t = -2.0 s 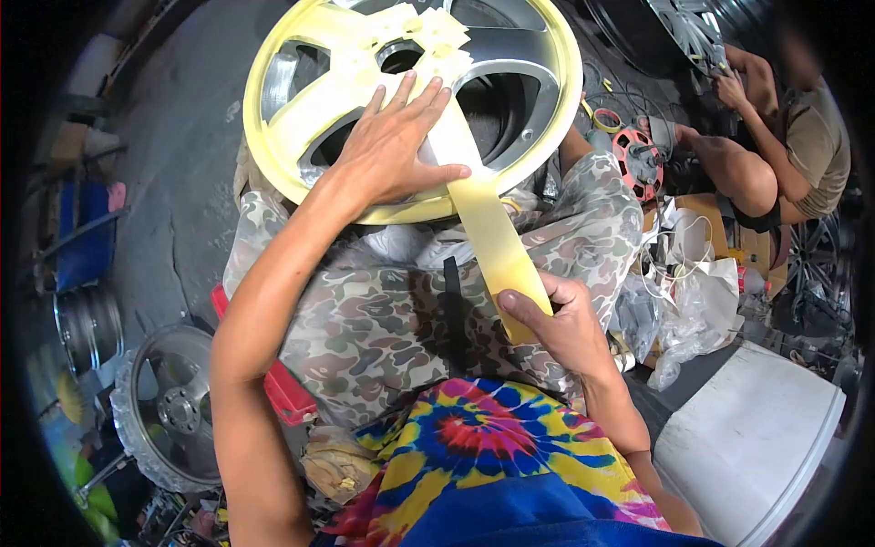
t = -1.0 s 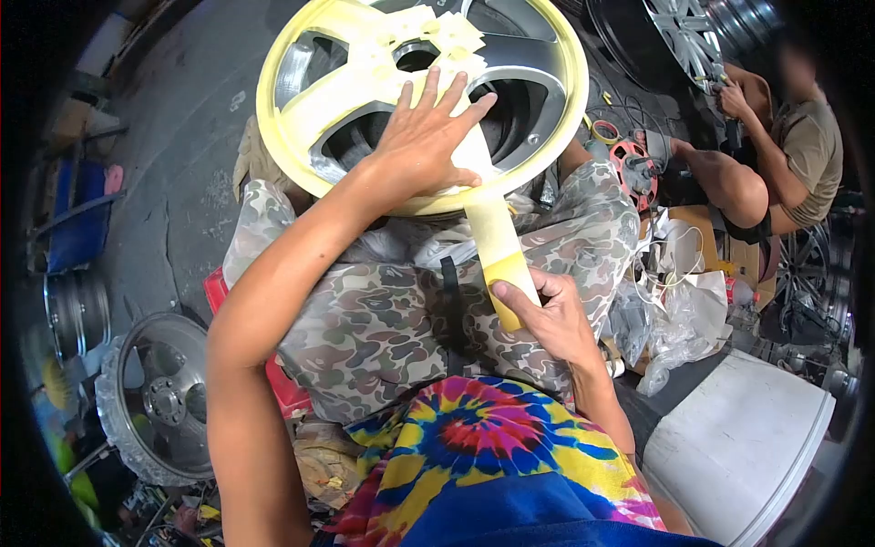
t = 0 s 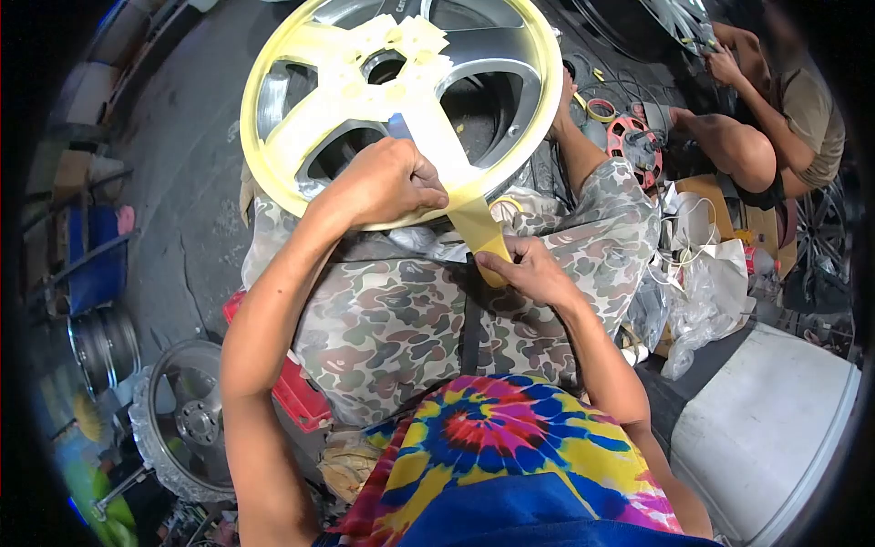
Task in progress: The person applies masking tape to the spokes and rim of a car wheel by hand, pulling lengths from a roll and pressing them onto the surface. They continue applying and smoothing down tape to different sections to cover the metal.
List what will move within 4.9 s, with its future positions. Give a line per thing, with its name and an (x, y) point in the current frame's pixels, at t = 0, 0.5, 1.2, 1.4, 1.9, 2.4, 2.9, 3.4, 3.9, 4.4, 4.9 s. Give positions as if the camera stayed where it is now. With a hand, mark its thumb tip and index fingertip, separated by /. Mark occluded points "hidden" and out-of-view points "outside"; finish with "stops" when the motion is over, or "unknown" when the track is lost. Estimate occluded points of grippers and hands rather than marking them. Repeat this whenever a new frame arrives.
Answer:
five-spoke alloy wheel masked with yellow tape: (399, 90) (399, 90) (387, 93) (406, 88) (421, 88) (428, 82) (416, 85) stops
wide roll of yellow masking tape: (494, 260) (570, 203) (571, 156) (577, 114) (587, 100) (616, 106) (517, 240) (491, 286) (502, 271) (503, 242) (510, 244)
left hand: (440, 198)/(436, 191) (435, 196)/(425, 191) (456, 207)/(431, 190) (406, 125)/(385, 139) (276, 115)/(281, 146) (274, 126)/(278, 164) (470, 152)/(465, 149) (448, 165)/(441, 165) (417, 114)/(404, 114) (424, 101)/(407, 93) (441, 146)/(456, 113)
right hand: (479, 255)/(485, 261) (549, 226)/(563, 218) (561, 152)/(559, 160) (577, 100)/(564, 109) (563, 92)/(565, 95) (612, 88)/(605, 94) (508, 266)/(513, 247) (494, 333)/(494, 299) (483, 264)/(481, 275) (481, 229)/(481, 239) (493, 234)/(492, 243)

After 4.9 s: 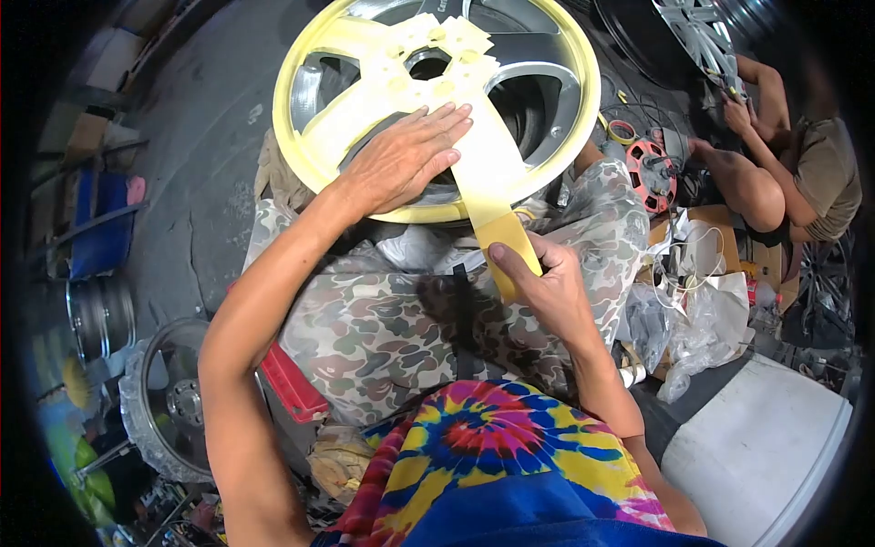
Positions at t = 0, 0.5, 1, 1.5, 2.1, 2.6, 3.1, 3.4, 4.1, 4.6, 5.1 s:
wide roll of yellow masking tape: (510, 258) (508, 262) (510, 292) (499, 276) (502, 289) (513, 268) (496, 281) (497, 285) (489, 275) (498, 226) (562, 229)
left hand: (450, 153)/(468, 121) (438, 126)/(452, 98) (458, 195)/(484, 167) (440, 156)/(457, 125) (464, 152)/(446, 114) (463, 176)/(450, 132) (452, 177)/(464, 117) (483, 169)/(502, 107) (451, 201)/(444, 199) (444, 206)/(435, 201) (449, 213)/(440, 202)
right hand: (494, 247)/(493, 256) (487, 262)/(491, 260) (494, 283)/(493, 284) (486, 273)/(483, 266) (489, 284)/(488, 289) (517, 257)/(507, 261) (492, 284)/(489, 286) (483, 296)/(487, 298) (476, 269)/(487, 282) (486, 238)/(493, 220) (540, 248)/(554, 238)

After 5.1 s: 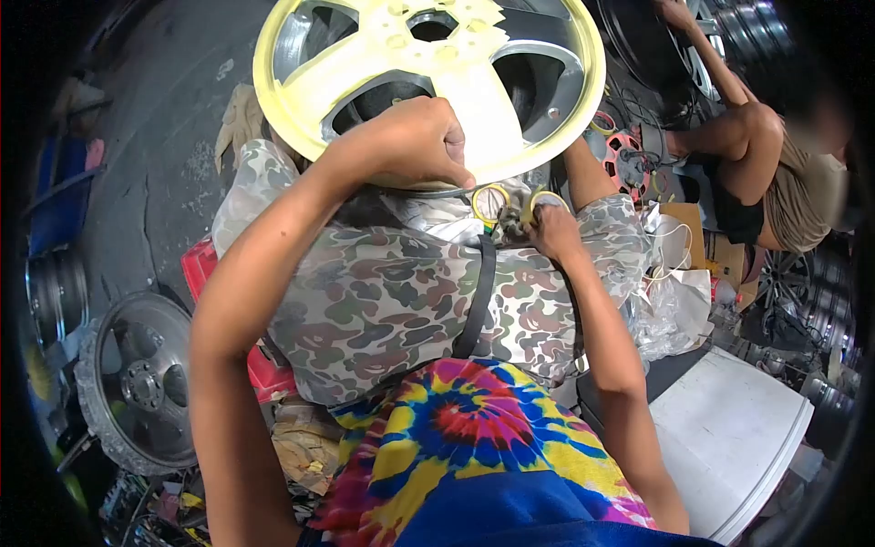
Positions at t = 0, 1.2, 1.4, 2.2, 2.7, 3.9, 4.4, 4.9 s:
narrow roll of yellow masking tape with red core: (491, 204) (485, 225) (508, 225) (508, 263) (546, 193) (507, 117) (500, 121) (493, 123)
left hand: (461, 181)/(449, 169) (430, 105)/(404, 108) (473, 181)/(464, 172) (499, 164)/(481, 158) (500, 177)/(486, 141) (459, 148)/(439, 150) (461, 160)/(435, 161) (462, 163)/(438, 162)
right hand: (523, 227)/(537, 218) (489, 247)/(497, 239) (502, 256)/(517, 260) (507, 230)/(498, 254) (520, 202)/(535, 208) (500, 146)/(498, 117) (490, 158)/(483, 119) (489, 156)/(479, 121)

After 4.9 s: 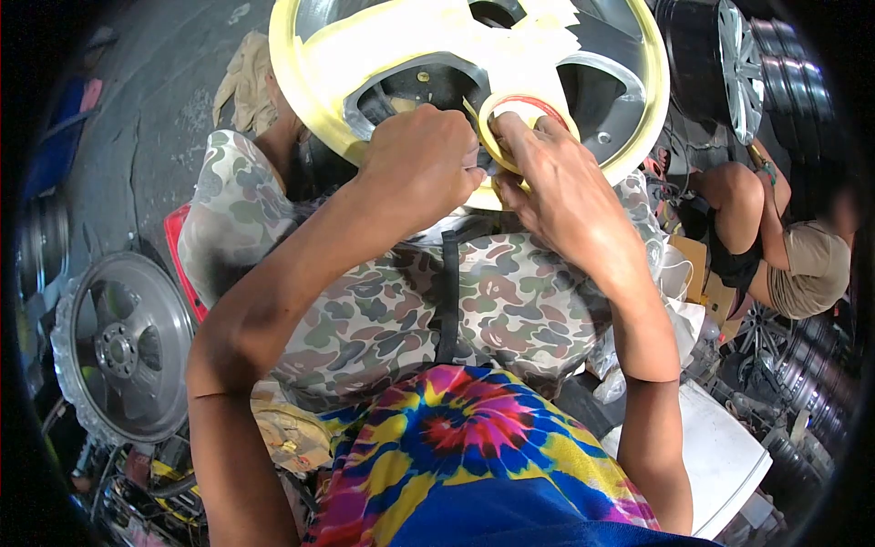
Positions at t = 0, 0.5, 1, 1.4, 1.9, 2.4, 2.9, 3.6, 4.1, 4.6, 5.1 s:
five-spoke alloy wheel masked with yellow tape: (472, 60) (472, 60) (472, 60) (476, 60) (489, 57) (499, 59) (492, 40) (477, 30) (474, 33) stops
narrow roll of yellow masking tape with red core: (524, 133) (558, 153) (519, 156) (678, 147) (699, 167) (699, 163) (692, 174) (678, 160) (680, 131) (667, 143) (652, 156)
left hand: (480, 176)/(452, 168) (470, 182)/(466, 165) (460, 206)/(458, 174) (443, 183)/(433, 160) (438, 197)/(435, 167) (476, 224)/(493, 192) (482, 214)/(484, 186) (499, 176)/(478, 155) (513, 169)/(480, 152) (286, 36)/(272, 82) (291, 31)/(293, 67)
right hand: (513, 175)/(511, 133) (535, 208)/(541, 161) (505, 221)/(497, 156) (624, 147)/(664, 128) (660, 150)/(691, 148) (666, 148)/(688, 146) (656, 153)/(682, 157) (654, 138)/(668, 146) (653, 108)/(663, 119) (648, 64)/(638, 73) (654, 77)/(636, 78)

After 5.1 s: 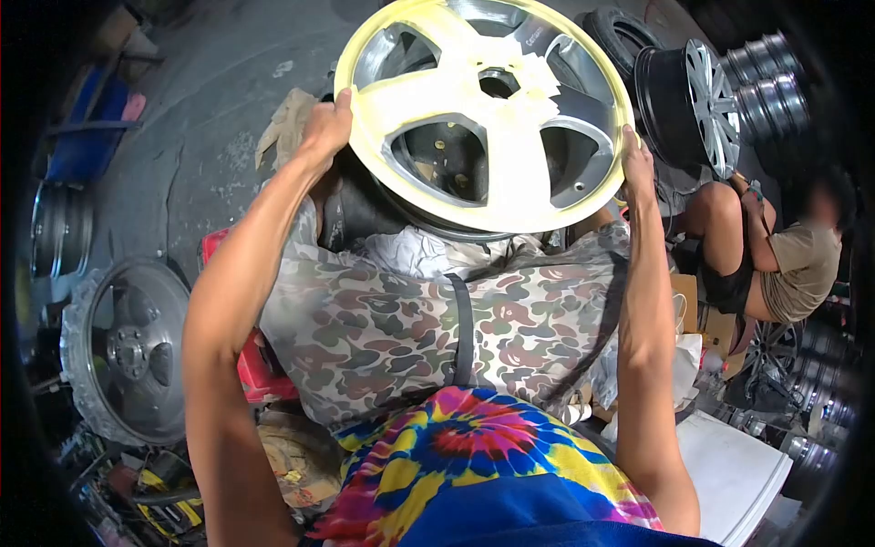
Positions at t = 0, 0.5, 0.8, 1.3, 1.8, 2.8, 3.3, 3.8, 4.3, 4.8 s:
five-spoke alloy wheel masked with yellow tape: (485, 107) (486, 101) (498, 103) stops
narrow roll of yellow masking tape with red core: (629, 190) (616, 203) (555, 262) (509, 267) (496, 269) (539, 244) (512, 257) (576, 245) (646, 214) (541, 157)
left hand: (349, 89)/(344, 120) (356, 27)/(343, 46) (407, 25)/(393, 37) (510, 239)/(502, 232) (508, 214)/(495, 202) (501, 225)/(503, 190) (517, 225)/(511, 194) (500, 225)/(508, 189) (527, 161)/(517, 157) (500, 180)/(490, 178)
right hand: (627, 126)/(614, 131) (608, 190)/(596, 192) (552, 281)/(540, 285) (501, 292)/(507, 291) (492, 273)/(492, 277) (518, 252)/(530, 258) (505, 263)/(504, 285) (558, 248)/(566, 258) (618, 213)/(630, 200) (519, 181)/(523, 158)

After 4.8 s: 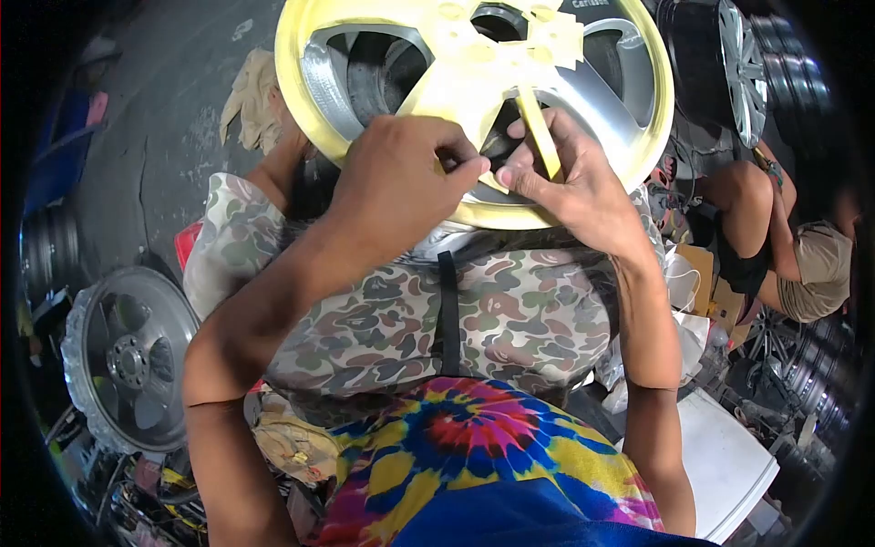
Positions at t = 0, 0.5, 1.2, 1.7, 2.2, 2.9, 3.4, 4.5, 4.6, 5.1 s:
narrow roll of yellow masking tape with red core: (539, 134) (515, 147) (516, 149) (512, 147) (522, 158) (602, 190) (531, 291) (502, 271) (503, 270) (543, 239)
left hand: (479, 169)/(466, 164) (469, 188)/(453, 183) (470, 189)/(454, 184) (467, 193)/(449, 186) (453, 213)/(443, 190) (435, 227)/(432, 190) (451, 235)/(462, 207) (525, 225)/(517, 205) (523, 226)/(516, 204) (449, 153)/(433, 146)
right hand: (505, 171)/(513, 132) (495, 187)/(500, 149) (499, 189)/(496, 161) (498, 188)/(499, 153) (489, 220)/(509, 176) (543, 218)/(575, 175) (510, 322)/(512, 297) (501, 258)/(487, 264) (498, 255)/(489, 263) (518, 253)/(529, 251)

